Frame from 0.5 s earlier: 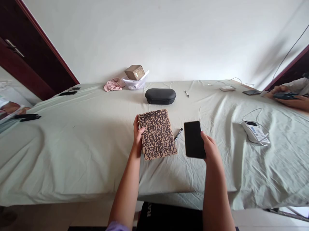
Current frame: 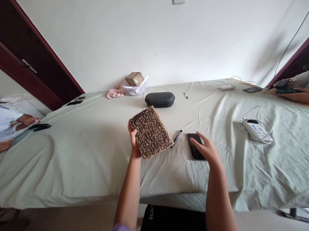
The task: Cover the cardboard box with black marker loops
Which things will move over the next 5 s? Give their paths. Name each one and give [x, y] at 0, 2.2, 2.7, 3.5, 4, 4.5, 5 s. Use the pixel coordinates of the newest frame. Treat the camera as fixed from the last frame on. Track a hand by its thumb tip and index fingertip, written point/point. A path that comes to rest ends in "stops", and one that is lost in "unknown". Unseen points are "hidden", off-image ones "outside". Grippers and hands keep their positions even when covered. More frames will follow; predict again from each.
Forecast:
cardboard box with black loops: [151, 132] [173, 98] [163, 95] [171, 102] [166, 103] [173, 105] [157, 123]
left hand: [135, 129]/[131, 119] [151, 109]/[158, 106] [164, 106]/[149, 89] [157, 98]/[153, 89] [153, 104]/[149, 88] [159, 106]/[145, 85] [149, 119]/[142, 108]

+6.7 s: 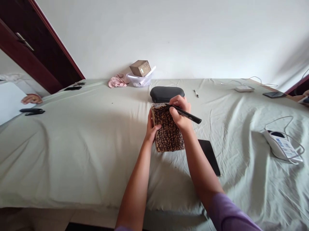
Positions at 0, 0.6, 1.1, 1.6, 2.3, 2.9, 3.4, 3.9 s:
black marker pen: [185, 114] [173, 120] [190, 112] [204, 112] [200, 132] [190, 138] [189, 144] [184, 148]
right hand: [168, 109]/[168, 109] [160, 115]/[160, 114] [174, 106]/[174, 111] [191, 99]/[191, 101] [199, 128]/[197, 124] [188, 141]/[185, 135] [192, 145]/[186, 143] [189, 150]/[183, 148]

